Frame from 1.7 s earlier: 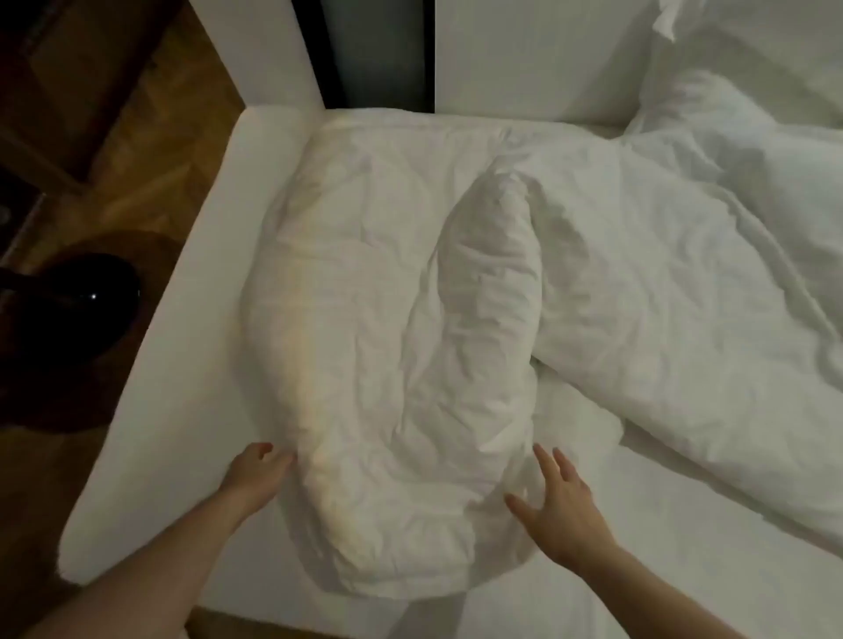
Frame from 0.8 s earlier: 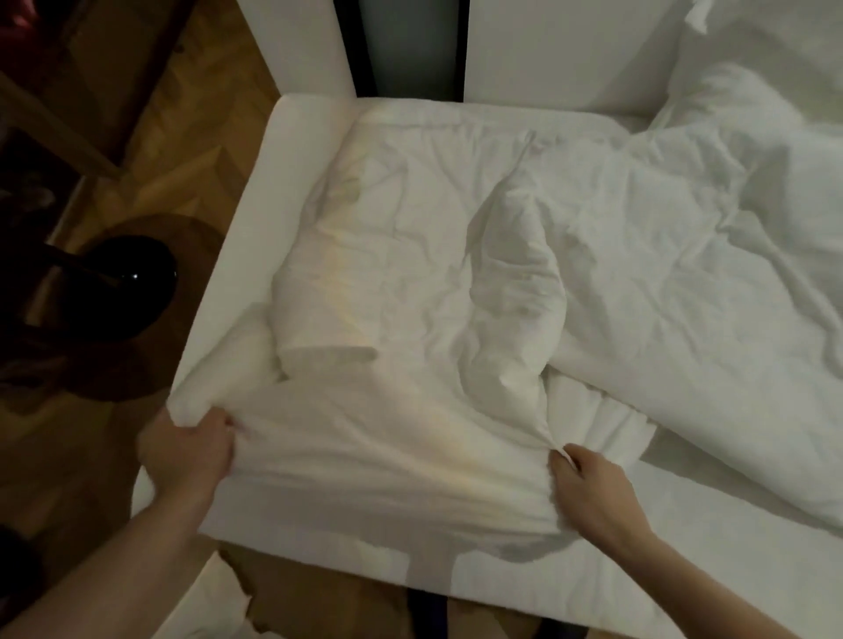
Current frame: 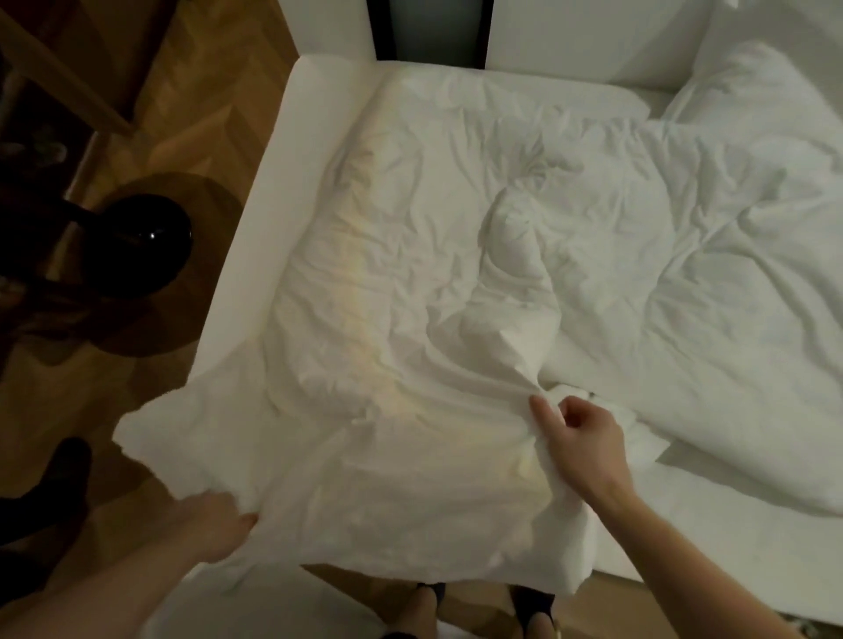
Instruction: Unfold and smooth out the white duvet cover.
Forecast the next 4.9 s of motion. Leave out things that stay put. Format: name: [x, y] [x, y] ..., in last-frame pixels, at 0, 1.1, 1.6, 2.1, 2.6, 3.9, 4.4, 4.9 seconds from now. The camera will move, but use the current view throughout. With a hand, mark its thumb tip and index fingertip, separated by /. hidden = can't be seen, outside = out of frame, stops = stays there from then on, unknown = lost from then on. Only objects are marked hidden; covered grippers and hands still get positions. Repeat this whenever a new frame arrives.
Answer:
white duvet with cover: [540, 310] [625, 288] [736, 283] [832, 301] outside outside outside outside
left hand: [260, 503]/[229, 514] [473, 425]/[453, 430] [669, 492]/[686, 470] [765, 551]/[809, 564] outside outside outside outside
right hand: [538, 396]/[565, 439] [675, 432]/[678, 421] [778, 512]/[760, 508] outside outside outside outside unknown

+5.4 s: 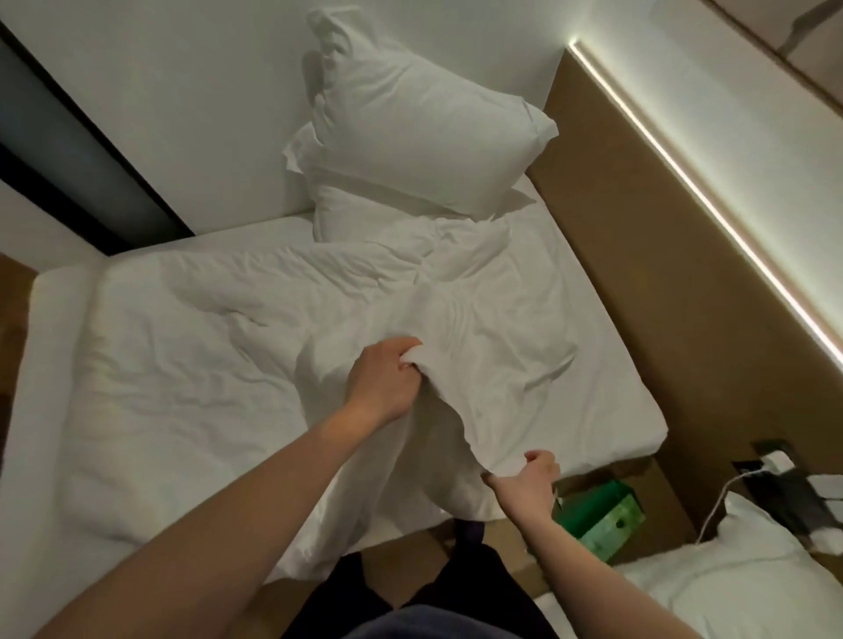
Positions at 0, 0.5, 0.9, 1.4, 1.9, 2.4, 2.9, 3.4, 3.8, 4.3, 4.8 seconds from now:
white duvet with cover: [329, 369] [390, 361] [406, 353] [361, 378] [361, 378] [361, 378] [361, 378] [361, 378] [216, 415] stops
left hand: [405, 370]/[421, 373] [393, 294]/[405, 293] [468, 338]/[473, 331] [424, 417]/[414, 404] [170, 520]/[159, 508] [5, 601]/outside [30, 569]/[17, 559] [99, 552]/[76, 561] outside outside outside
right hand: [478, 475]/[521, 453] [633, 275]/[624, 271] [731, 279]/[719, 256] [602, 404]/[599, 392] [361, 442]/[362, 400] [202, 506]/[216, 453] [185, 516]/[204, 472] [169, 542]/[200, 490] [188, 508]/[188, 510] [163, 561]/[162, 558] [186, 556]/[185, 561]

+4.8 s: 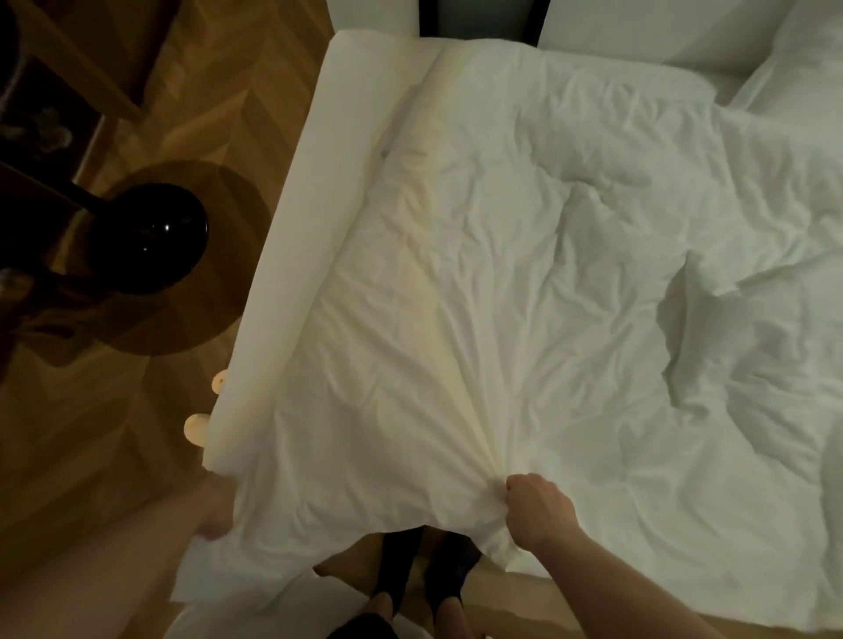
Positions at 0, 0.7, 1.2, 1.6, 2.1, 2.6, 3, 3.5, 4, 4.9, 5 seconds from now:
white duvet with cover: [606, 323] [559, 301] [586, 300] [600, 309] [587, 276] [567, 295] [559, 299] [556, 303] [564, 310] [577, 337] [582, 332]
left hand: [232, 498]/[232, 481] [360, 308]/[342, 286] [417, 351]/[425, 350] [455, 224]/[453, 258] [377, 36]/outside [352, 291]/[336, 252] [311, 377]/[256, 358] [279, 327]/[260, 300] [365, 528]/[379, 500] [319, 539]/[342, 530] [346, 533]/[371, 511]
right hand: [523, 502]/[511, 504] [454, 349]/[477, 324] [467, 307]/[478, 287] [467, 363]/[442, 338] [473, 285]/[488, 266] [458, 362]/[478, 330] [443, 442]/[472, 434] [467, 421]/[473, 400] [480, 534]/[502, 533] [479, 578]/[500, 588] [489, 577]/[514, 579]

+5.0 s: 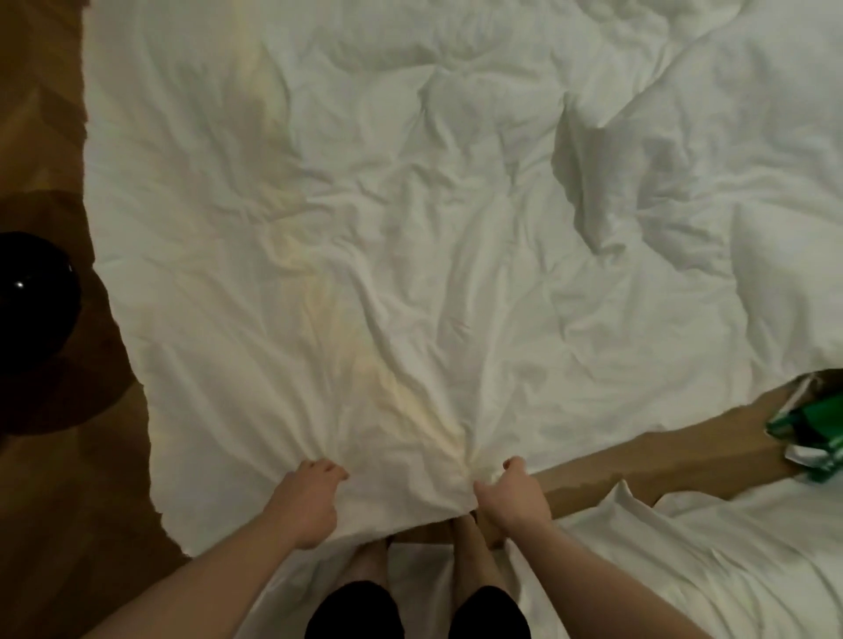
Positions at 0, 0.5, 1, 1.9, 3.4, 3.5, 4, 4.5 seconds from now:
white duvet with cover: [481, 211] [450, 205] [450, 205] [450, 205] [698, 129] [672, 140] [680, 117] [673, 98]
left hand: [327, 502]/[348, 471] [507, 380]/[519, 345] [792, 338]/[787, 297] outside [791, 152]/[779, 154] [782, 202]/[766, 205] [769, 106]/[692, 69] [741, 114]/[665, 74]
right hand: [478, 478]/[502, 470] [636, 402]/[666, 381] outside outside outside outside/[816, 146] outside [834, 57]/outside

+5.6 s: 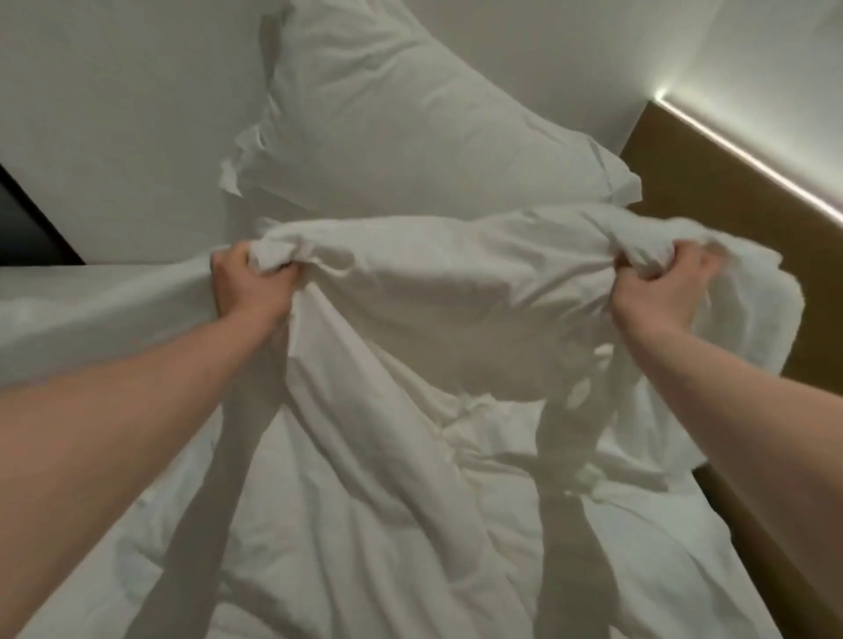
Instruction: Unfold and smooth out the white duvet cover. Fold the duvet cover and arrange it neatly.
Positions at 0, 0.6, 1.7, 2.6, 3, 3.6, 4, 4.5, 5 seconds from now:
white duvet with cover: [316, 435] [163, 576] outside [265, 504] [265, 504] [8, 563] outside outside outside
left hand: [305, 259]/[277, 264] outside outside outside outside outside outside outside outside
right hand: [626, 264]/[652, 249] outside/[441, 612] outside outside outside outside outside outside outside

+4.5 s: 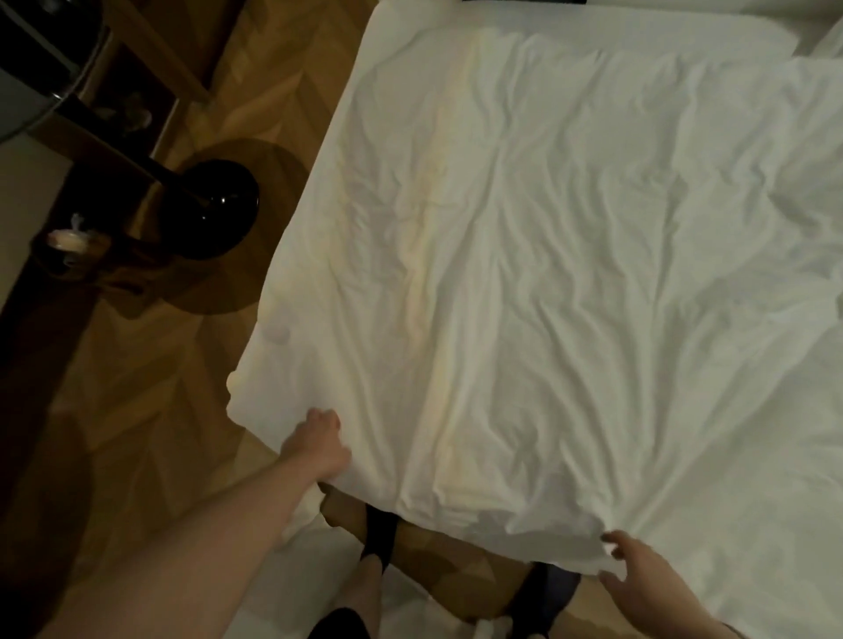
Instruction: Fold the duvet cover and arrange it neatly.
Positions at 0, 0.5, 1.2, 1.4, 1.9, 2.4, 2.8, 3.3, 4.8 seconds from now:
white duvet with cover: [632, 296] [542, 264] [549, 266] [541, 275] [576, 284] [558, 272] [558, 280] [558, 280] [575, 316]
left hand: [346, 445]/[335, 426] [298, 333]/[284, 333] [296, 461]/[297, 455] [281, 464]/[285, 461] [369, 230]/[359, 248] [340, 91]/[302, 60] [339, 216]/[320, 181] [304, 379]/[289, 350] [367, 420]/[367, 405]
right hand: [600, 575]/[597, 540] [407, 364]/[462, 342] [382, 307]/[426, 306] [353, 315]/[400, 299] [422, 354]/[421, 349] [424, 318]/[438, 306] [442, 350]/[448, 331] [460, 451]/[480, 420] [415, 469]/[409, 479]

